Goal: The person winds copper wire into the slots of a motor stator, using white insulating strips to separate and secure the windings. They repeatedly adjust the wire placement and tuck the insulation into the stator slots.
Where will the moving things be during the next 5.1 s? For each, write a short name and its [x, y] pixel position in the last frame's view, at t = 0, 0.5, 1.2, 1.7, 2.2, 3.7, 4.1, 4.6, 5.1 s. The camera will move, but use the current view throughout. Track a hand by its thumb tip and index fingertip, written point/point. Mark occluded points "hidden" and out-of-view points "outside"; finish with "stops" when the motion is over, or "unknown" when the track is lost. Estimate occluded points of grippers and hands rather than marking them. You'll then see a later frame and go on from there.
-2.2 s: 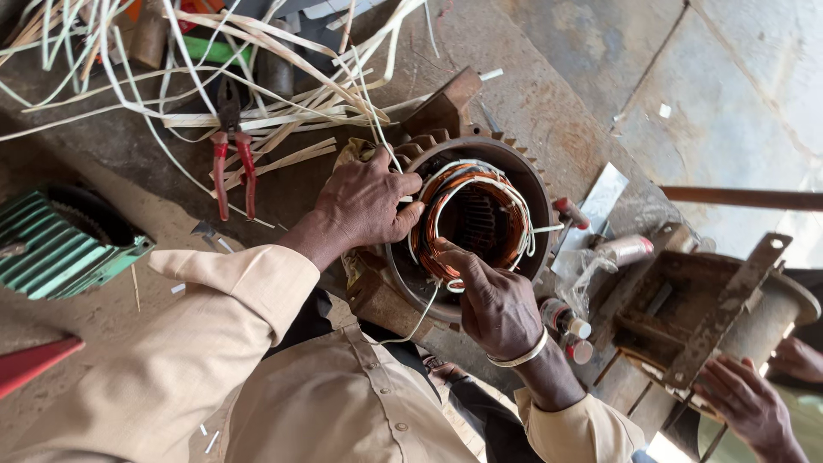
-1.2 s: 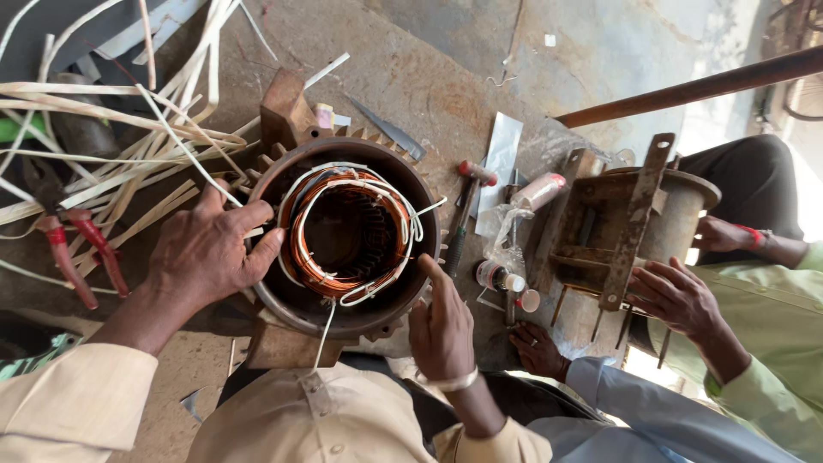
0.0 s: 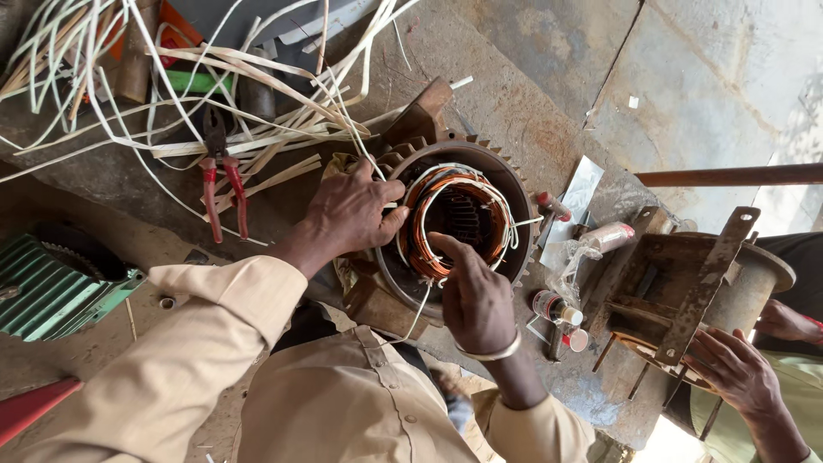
left hand: [404, 212]/[393, 194] [406, 208]/[392, 193] [409, 309]/[416, 274] [417, 309]/[418, 267] [414, 306]/[421, 267] [419, 314]/[423, 277] [424, 314]/[427, 276] [419, 311]/[420, 276] [415, 318]/[420, 281]
right hand: [454, 277]/[436, 234] [478, 281]/[450, 250] [452, 312]/[443, 273] [438, 309]/[432, 271] [501, 305]/[514, 260] [474, 186]/[473, 174] [460, 192]/[475, 179] [477, 209]/[493, 172] [486, 282]/[514, 241]

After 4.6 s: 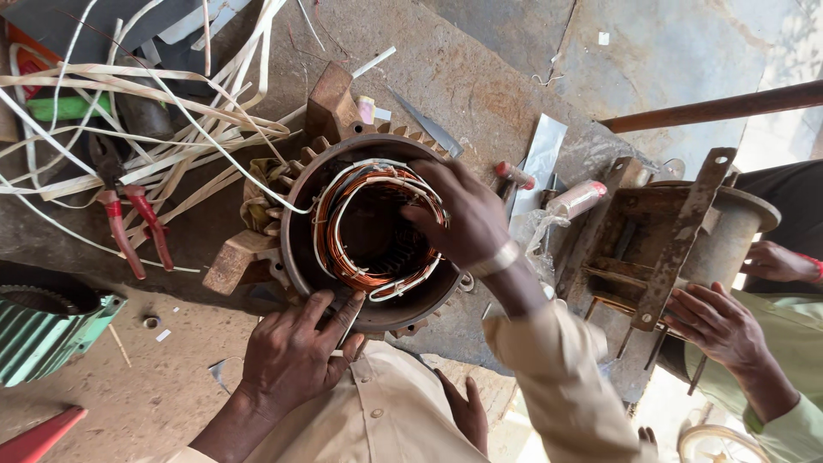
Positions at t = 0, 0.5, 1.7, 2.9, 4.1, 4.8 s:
left hand: [357, 335]/[357, 294] [357, 340]/[362, 296] [368, 213]/[382, 190] [336, 205]/[332, 173] [346, 233]/[347, 251] [318, 215]/[329, 197]
right hand: [409, 214]/[421, 168] [435, 291]/[469, 236] [434, 229]/[456, 218] stops

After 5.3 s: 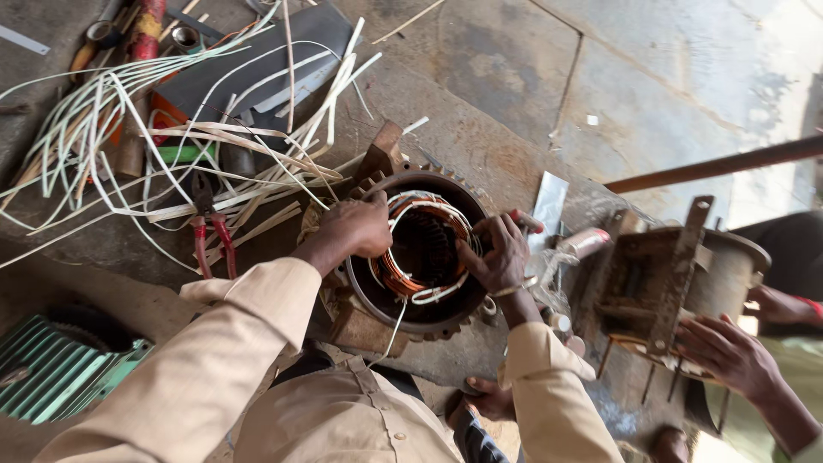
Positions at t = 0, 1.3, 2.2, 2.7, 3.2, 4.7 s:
short white insulating sleeve: hidden hidden [238, 347] [298, 399] [343, 360] [356, 354]
white sleeved lead wire: [393, 332] [393, 332] [388, 329] [370, 347] [382, 333] hidden
left hand: [373, 233]/[378, 187] [248, 378]/[243, 366] [270, 344]/[275, 345] [335, 402]/[331, 381] [359, 345]/[351, 345] [369, 344]/[375, 351]
right hand: [459, 245]/[479, 232] [492, 250]/[494, 237] [336, 378]/[342, 355] [332, 403]/[332, 390] [402, 331]/[390, 318] [381, 291]/[375, 288]

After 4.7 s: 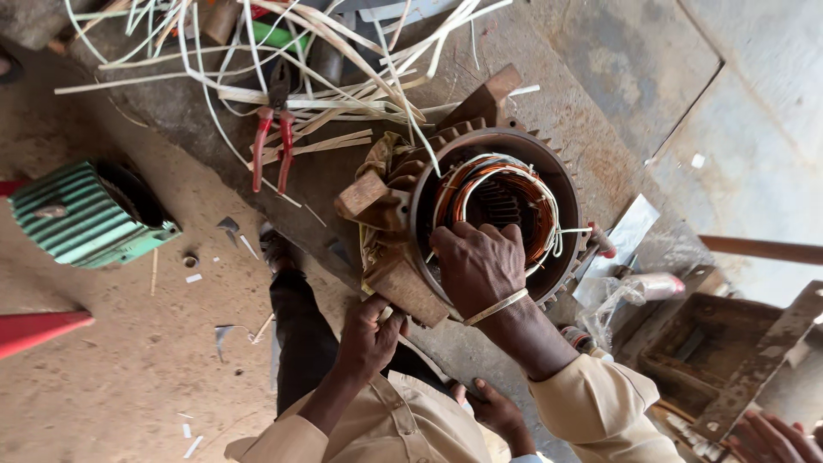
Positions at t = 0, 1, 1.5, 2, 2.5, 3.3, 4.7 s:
short white insulating sleeve: [385, 314] [428, 318] [418, 317] [396, 331] [380, 355] [390, 328] [388, 74]
left hand: [401, 310]/[404, 319] [444, 324]/[429, 300] [426, 306]/[420, 303] [403, 318]/[397, 330] [396, 344]/[392, 350] [402, 335]/[398, 330] [417, 79]/[425, 88]
right hand: [446, 255]/[440, 250] [481, 270]/[476, 260] [481, 269]/[479, 245] [478, 254]/[456, 245] [476, 289]/[473, 262] [484, 275]/[459, 249] outside

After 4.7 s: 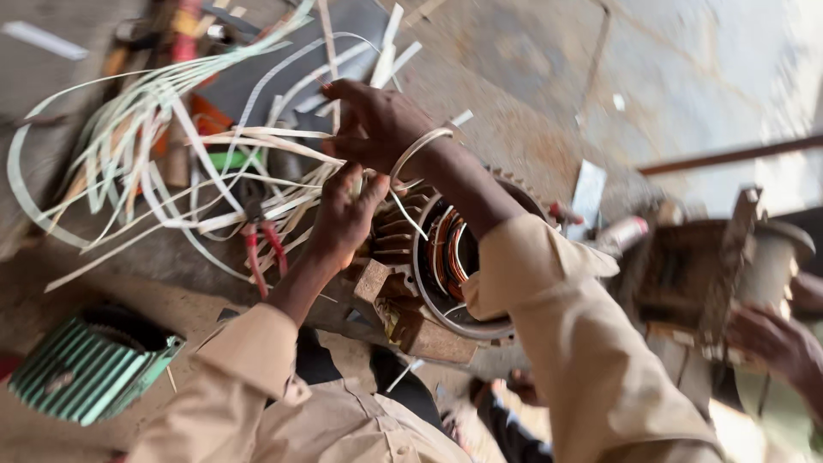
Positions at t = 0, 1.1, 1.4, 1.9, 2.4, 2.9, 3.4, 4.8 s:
short white insulating sleeve: [358, 186] hidden hidden hidden [414, 292] [441, 293] hidden [408, 257]
long white sleeved lead wire: [405, 212] [479, 308] [479, 309] [480, 310] [431, 318] [418, 315] [431, 307] hidden
left hand: [386, 181]/[392, 181] [428, 282]/[429, 276] [441, 303]/[434, 293] [455, 300]/[457, 299] [417, 294]/[431, 303] [405, 276]/[404, 281] [417, 283]/[416, 288] [415, 282]/[424, 271]
right hand: [340, 143]/[335, 106] [433, 413]/[432, 401] [421, 383]/[417, 366] [417, 363]/[412, 378] [354, 408]/[347, 422] [351, 417]/[345, 428] [311, 420]/[304, 435] [414, 308]/[419, 309]

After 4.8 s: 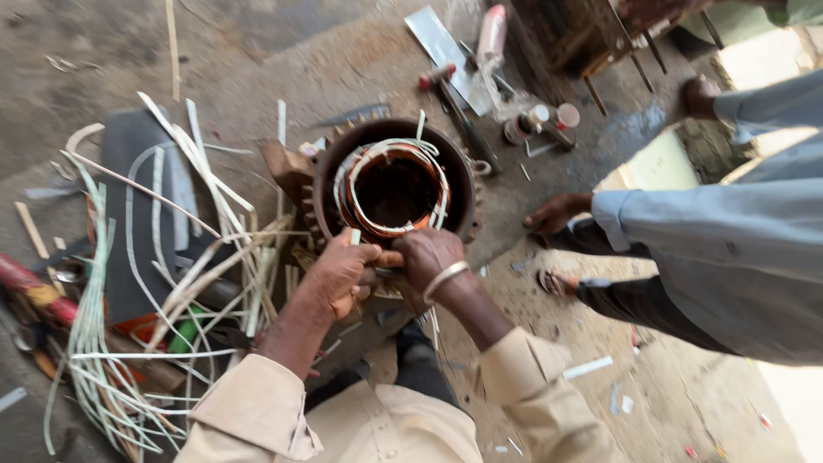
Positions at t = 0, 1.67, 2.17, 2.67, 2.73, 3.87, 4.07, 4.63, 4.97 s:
short white insulating sleeve: [355, 238] hidden hidden hidden hidden [510, 192] [524, 224] [535, 202] [518, 175]
white sleeved lead wire: [420, 125] [420, 125] [411, 97] [464, 24] [474, 24] [504, 158] [525, 173] [479, 139] [476, 121]
right hand: [399, 260]/[405, 257] [437, 83]/[421, 88] [411, 76]/[403, 93] [492, 24]/outside [501, 43]/[501, 16] [484, 163]/[459, 161] [482, 162]/[459, 160] [545, 165]/[522, 173] [529, 140]/[508, 148]

